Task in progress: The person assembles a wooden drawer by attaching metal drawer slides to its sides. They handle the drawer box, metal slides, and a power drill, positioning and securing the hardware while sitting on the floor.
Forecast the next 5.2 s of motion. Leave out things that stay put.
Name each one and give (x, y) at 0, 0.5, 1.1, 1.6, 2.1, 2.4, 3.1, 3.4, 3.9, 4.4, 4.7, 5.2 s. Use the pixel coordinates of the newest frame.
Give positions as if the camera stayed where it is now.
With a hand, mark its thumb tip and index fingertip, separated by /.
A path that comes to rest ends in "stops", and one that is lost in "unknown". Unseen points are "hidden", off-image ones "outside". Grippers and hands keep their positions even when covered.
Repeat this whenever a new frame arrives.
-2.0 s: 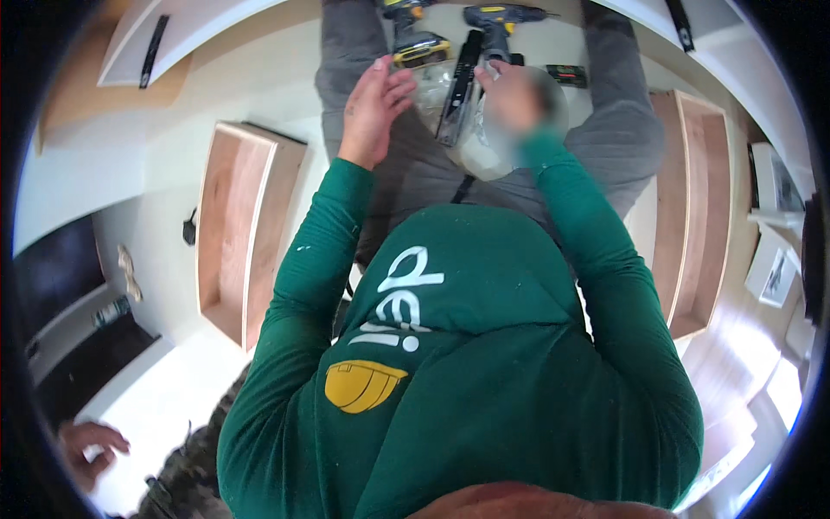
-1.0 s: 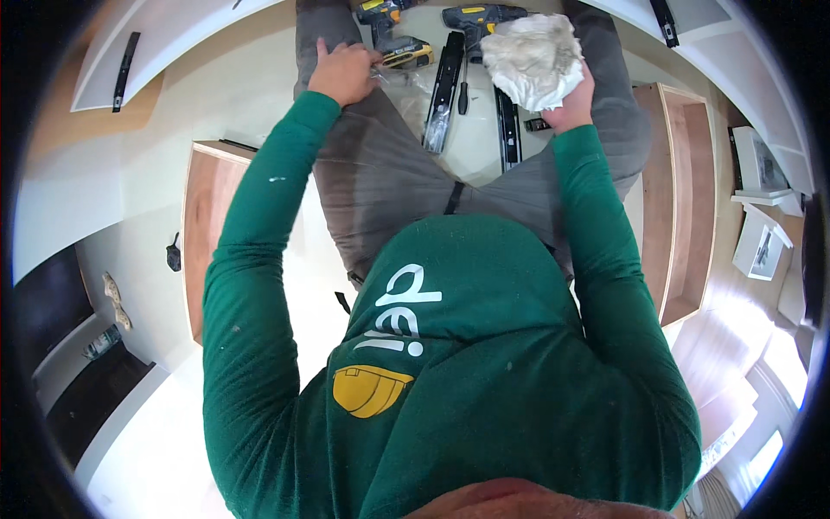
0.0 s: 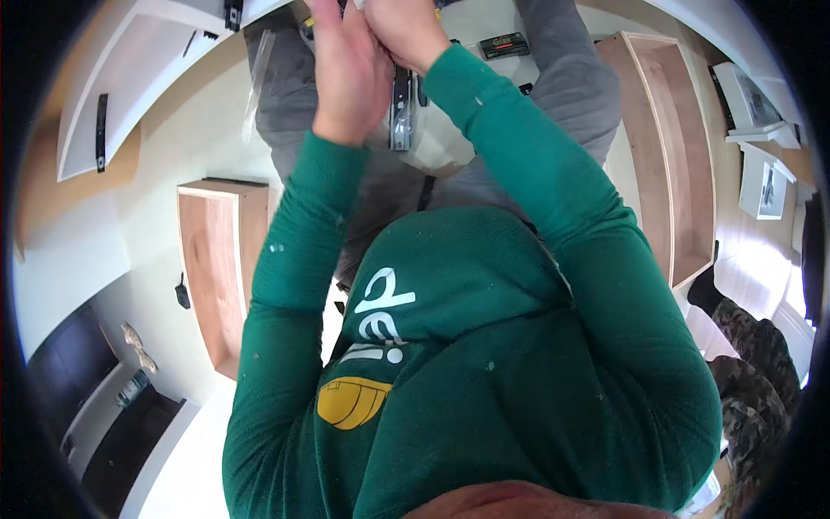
crumpled white cloth: (357, 5) outside (473, 52) (508, 57) (488, 44) (469, 45) (391, 40) outside outside outside (369, 24) (390, 9)
black metal drawer slide: (402, 101) (402, 101) (402, 101) (402, 101) (400, 85) (400, 83) (401, 11) (422, 44) (428, 34) (416, 40) outside (382, 7)
left hand: (288, 0)/outside outside (528, 165)/(559, 112) (565, 235)/(609, 192) (412, 94)/(393, 93) (415, 102)/(389, 98) (417, 92)/(396, 67) (422, 96)/(396, 76) (446, 93)/(408, 70) (409, 57)/(426, 73) (363, 49)/(408, 75) (401, 7)/(424, 8)
right hand: outside outside (494, 52)/(481, 45) (532, 46)/(511, 34) (527, 47)/(503, 28) (506, 47)/(478, 28) (406, 59)/(397, 39) outside outside outside (378, 54)/(371, 43) (392, 23)/(382, 27)

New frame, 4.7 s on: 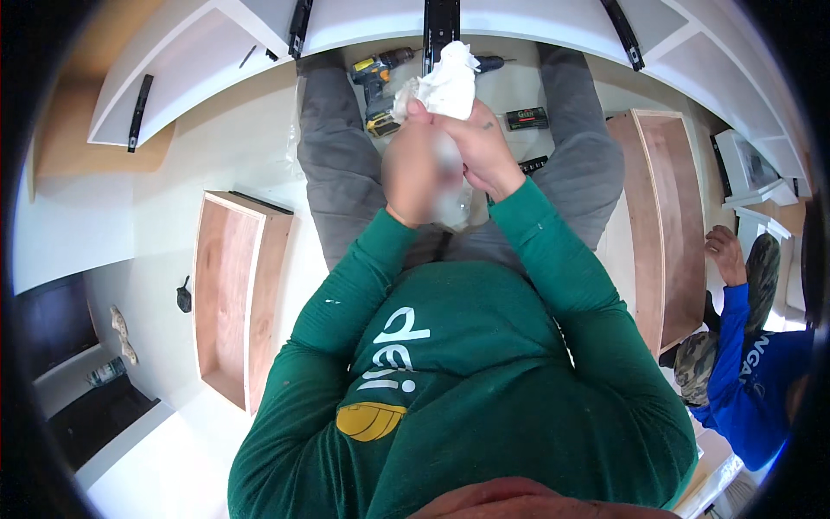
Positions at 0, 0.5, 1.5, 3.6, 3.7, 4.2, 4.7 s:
crumpled white cloth: (442, 86) (461, 76) (431, 131) (393, 81) (403, 120) (473, 50) (563, 86)
black metal drawer slide: (442, 45) (439, 67) (410, 65) (442, 145) (436, 147) (460, 156) (438, 35)
left hand: (420, 104)/(451, 134) (458, 72)/(475, 76) (415, 54)/(432, 56) (394, 92)/(429, 77) (383, 98)/(430, 90) (445, 117)/(473, 133) (442, 55)/(433, 32)
right hand: (430, 110)/(423, 98) (446, 84)/(434, 85) (418, 137)/(413, 128) (414, 111)/(427, 63) (424, 149)/(424, 100) (460, 61)/(479, 39) (579, 67)/(561, 58)

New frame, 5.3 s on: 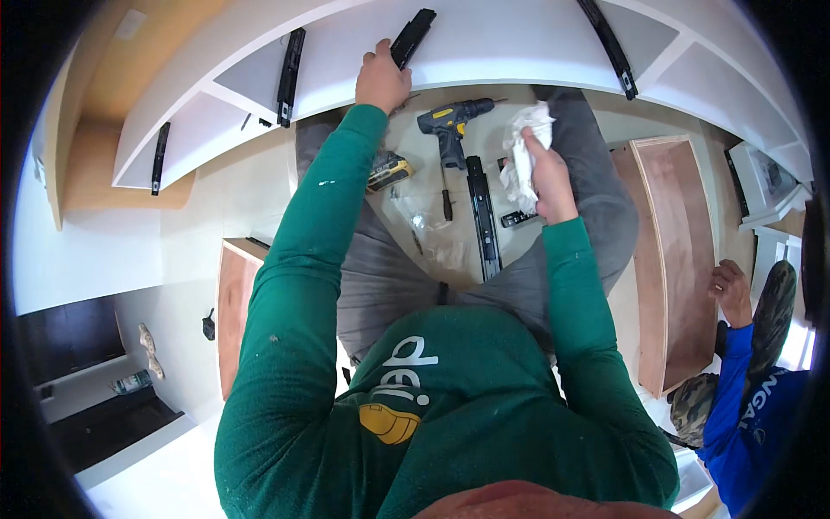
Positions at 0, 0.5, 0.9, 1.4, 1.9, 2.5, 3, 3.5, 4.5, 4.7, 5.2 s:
crumpled white cloth: (524, 153) (441, 244) (463, 250) stops
black metal drawer slide: (401, 52) (403, 163) (402, 201) (383, 222) (378, 217) (364, 218) (389, 188) (416, 167) (437, 157) stops
narrow black inner slide rail: hidden hidden hidden (471, 147) (496, 146) (481, 182) (475, 180) (475, 223) (480, 216) (483, 214) (491, 218)
left hand: (409, 71)/(386, 44) (416, 153)/(417, 142) (394, 206)/(413, 183) (372, 204)/(399, 194) (364, 222)/(383, 199) (357, 218)/(378, 207) (298, 147)/(335, 155) (396, 136)/(413, 139) (417, 101)/(403, 110) stops
right hand: (521, 133)/(510, 144) (451, 241)/(460, 213) (465, 116)/(469, 117) (513, 108)/(510, 117) (540, 116)/(542, 113) (451, 206)/(433, 177) (476, 195)/(469, 165) (432, 192)/(436, 197) (469, 176)/(453, 182) (469, 181)/(458, 180) (472, 189)/(461, 182)

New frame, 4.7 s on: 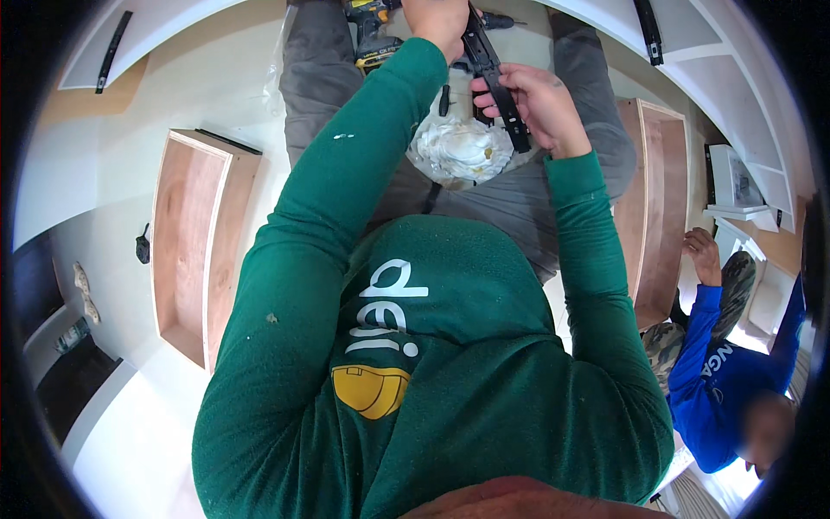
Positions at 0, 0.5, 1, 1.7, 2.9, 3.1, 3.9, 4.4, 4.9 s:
black metal drawer slide: (475, 43) (474, 44) (476, 38) (474, 35) (473, 28) (469, 22) (426, 6) (389, 2) (433, 11)
narrow black inner slide rail: (508, 112) (517, 117) (520, 115) (512, 82) (520, 87) (520, 83) (522, 74) (539, 83) (549, 73)
right hand: (503, 74)/(486, 71) (504, 82)/(488, 75) (506, 82)/(501, 71) (505, 80)/(508, 61) (508, 82)/(521, 69) (507, 83)/(520, 72) (527, 89)/(529, 83) (560, 116)/(564, 110) (562, 106)/(577, 94)

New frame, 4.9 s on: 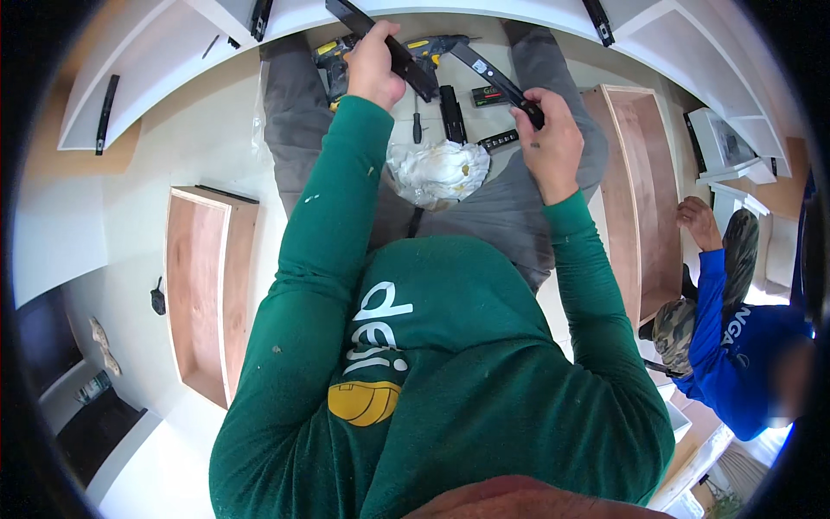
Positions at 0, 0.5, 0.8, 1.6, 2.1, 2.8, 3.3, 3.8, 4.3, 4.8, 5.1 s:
black metal drawer slide: (385, 47) (383, 53) (384, 53) (320, 35) (331, 10) (325, 27) (323, 26) (324, 14) stops
narrow black inner slide rail: (499, 80) (496, 70) (497, 75) (461, 69) (456, 77) (455, 76) (454, 70) (456, 75) (440, 75) (444, 66) (438, 57)
wooden drawer box: (638, 201) (638, 201) (638, 201) (638, 201) (638, 201) (638, 201) (638, 201) (638, 201) (638, 201) (639, 178) (630, 170)
left hand: (389, 26)/(392, 32) (389, 29)/(406, 21) (381, 28)/(421, 25) (321, 24)/(334, 32) (325, 1)/(323, 4) outside/(313, 3) outside/(307, 1) outside (450, 89)/(457, 97) (445, 60)/(446, 67) (444, 58)/(449, 66)
right hand: (518, 110)/(530, 94) (511, 98)/(522, 82) (512, 100)/(522, 87) (477, 93)/(486, 79) (470, 101)/(479, 85) (469, 99)/(477, 84) (472, 97)/(476, 79) (459, 102)/(465, 82) (453, 112)/(459, 86) (606, 75)/(616, 90) (603, 86)/(606, 92)

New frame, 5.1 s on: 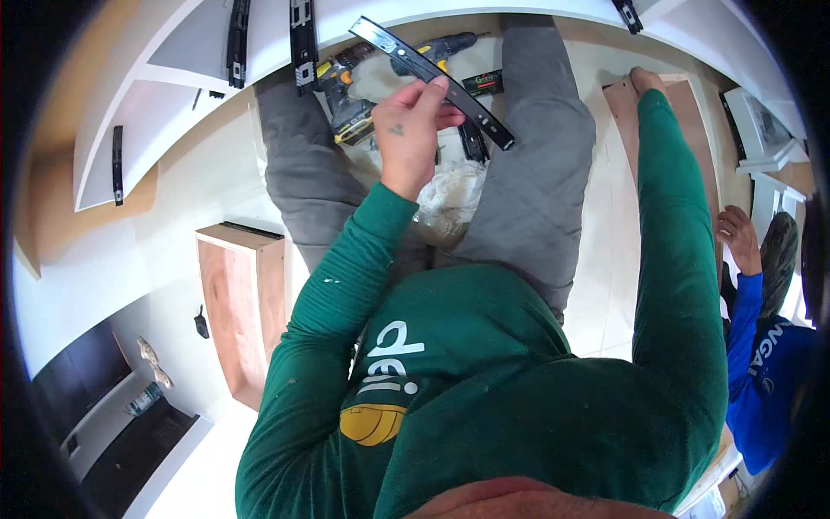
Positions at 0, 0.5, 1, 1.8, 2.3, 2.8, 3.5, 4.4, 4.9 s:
narrow black inner slide rail: (434, 79) (434, 97) (468, 121) (482, 133) (530, 177) (579, 206) (607, 217) (614, 239) (611, 239)
wooden drawer box: (668, 162) (670, 182) (661, 197) (677, 220) (690, 249) (691, 265) (680, 260) (674, 261) (670, 260)
left hand: (441, 81)/(449, 87) (443, 100)/(447, 109) (477, 128)/(479, 140) (486, 139)/(493, 147) (532, 182)/(529, 192) (585, 204)/(576, 214) (611, 206)/(607, 214) (620, 232)/(616, 242) (620, 235)/(616, 239)
right hand: (632, 68)/(636, 73) (626, 86)/(633, 93) (648, 136)/(647, 140) (675, 225)/(667, 216) (674, 302)/(674, 278) (670, 328)/(673, 302) (657, 319)/(660, 297) (643, 325)/(644, 304) (641, 324)/(642, 306)

